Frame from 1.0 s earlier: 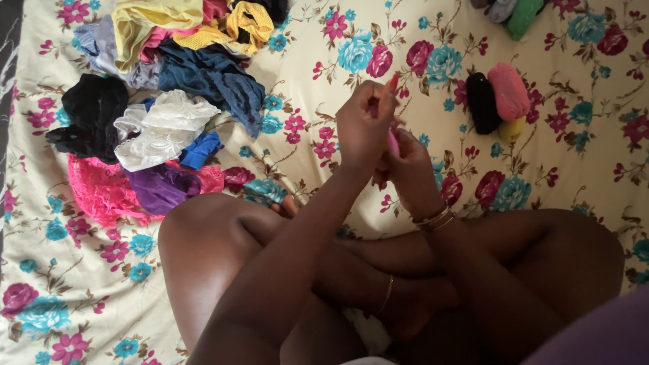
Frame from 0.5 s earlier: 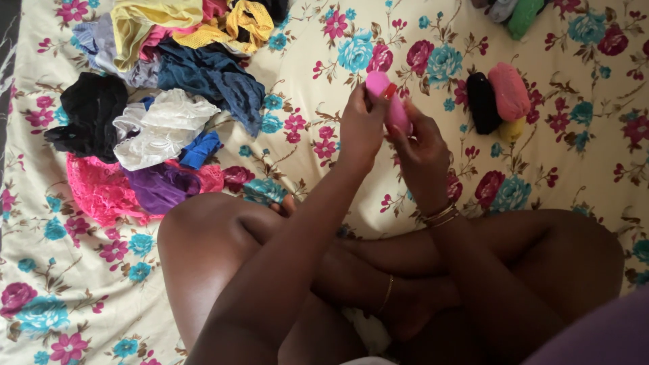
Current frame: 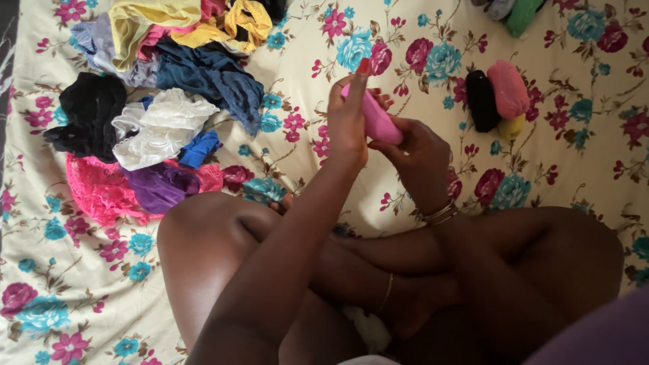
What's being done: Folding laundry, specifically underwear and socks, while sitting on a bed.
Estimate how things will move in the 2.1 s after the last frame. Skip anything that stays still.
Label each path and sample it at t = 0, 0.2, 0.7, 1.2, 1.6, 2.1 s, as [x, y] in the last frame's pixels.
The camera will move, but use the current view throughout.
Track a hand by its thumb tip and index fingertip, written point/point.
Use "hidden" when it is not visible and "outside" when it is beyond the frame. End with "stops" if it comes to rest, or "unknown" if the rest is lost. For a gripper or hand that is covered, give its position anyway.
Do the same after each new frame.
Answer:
rolled bright pink underwear: [374, 117] [368, 123] [411, 94] [472, 91] [471, 94] [458, 98]
left hand: [361, 75]/[362, 74] [342, 73]/[350, 85] [403, 104]/[382, 94] [396, 110]/[388, 102] stops
right hand: [379, 141]/[388, 122] [372, 143]/[382, 122] [410, 121]/[424, 108] [460, 107]/[486, 102] [456, 108]/[487, 104] [449, 111]/[471, 106]

